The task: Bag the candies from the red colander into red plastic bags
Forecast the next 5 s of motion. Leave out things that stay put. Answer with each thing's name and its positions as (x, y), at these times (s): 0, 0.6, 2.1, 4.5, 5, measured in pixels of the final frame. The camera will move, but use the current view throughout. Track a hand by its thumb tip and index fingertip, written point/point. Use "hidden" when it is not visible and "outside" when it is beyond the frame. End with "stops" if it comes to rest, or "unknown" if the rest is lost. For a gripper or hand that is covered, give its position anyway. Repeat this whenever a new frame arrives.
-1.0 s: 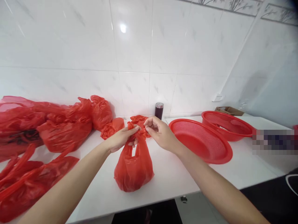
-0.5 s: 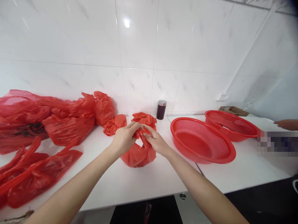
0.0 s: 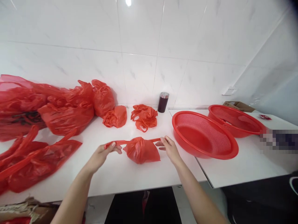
filled red plastic bag: (142, 151) (143, 147) (140, 142) hidden hidden
left hand: (117, 139)/(121, 147) (132, 132)/(132, 136) (123, 131)/(125, 126) unknown
right hand: (161, 135)/(162, 142) (152, 139)/(157, 140) (152, 137)/(159, 136) (157, 136)/(157, 136) (157, 136)/(157, 136)

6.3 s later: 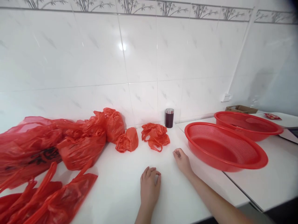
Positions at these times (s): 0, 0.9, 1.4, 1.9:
red plastic bag: (157, 136) (162, 131) (166, 142) (177, 150)
left hand: (157, 177)/(160, 175) (154, 162)/(150, 157) (150, 140)/(149, 140) (169, 149)/(164, 138)
right hand: (174, 152)/(174, 154) (168, 128)/(167, 126) (176, 135)/(175, 136) (176, 138)/(176, 139)

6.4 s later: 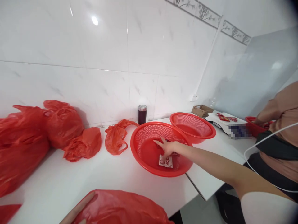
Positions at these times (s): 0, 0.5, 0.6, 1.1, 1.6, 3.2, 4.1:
red plastic bag: hidden hidden hidden (124, 217) (127, 212) (126, 207) (123, 211)
white and red candy packets: (166, 161) (171, 158) (172, 160) (172, 150) (127, 205) (124, 211) (124, 211)
small dark red wrapped candies: hidden hidden hidden hidden (169, 156) (165, 162) (153, 147)
right hand: (166, 166)/(155, 140) (169, 163)/(158, 146) (171, 164)/(159, 146) (168, 151)/(166, 146) (120, 212)/(116, 197) (169, 171)/(165, 166) (152, 158)/(151, 156)

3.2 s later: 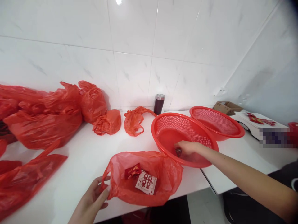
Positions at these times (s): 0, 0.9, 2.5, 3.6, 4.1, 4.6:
red plastic bag: (143, 177) (142, 178) (133, 145) (119, 149) (118, 171) (120, 161)
small dark red wrapped candies: (179, 151) (171, 134) hidden hidden hidden hidden
left hand: (111, 182)/(110, 179) (109, 183)/(110, 170) unknown
right hand: (182, 159)/(178, 154) (169, 143)/(168, 142) (165, 97)/(169, 93) (127, 123)/(119, 119) (139, 154)/(139, 163) (127, 162)/(132, 151)

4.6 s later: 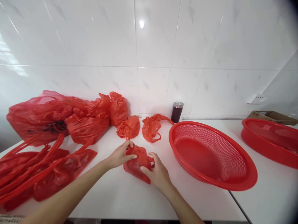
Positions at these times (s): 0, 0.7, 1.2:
red plastic bag: (139, 163) (137, 167) (136, 172)
left hand: (135, 153)/(134, 147) (136, 160)/(127, 158) (136, 167)/(128, 163)
right hand: (145, 166)/(149, 155) (155, 164)/(149, 160) (150, 165)/(150, 167)

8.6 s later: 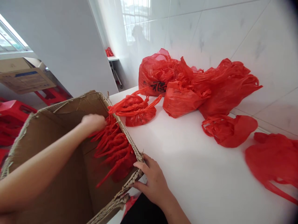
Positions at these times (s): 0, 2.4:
left hand: (117, 124)/(115, 125) (135, 164)/(135, 163)

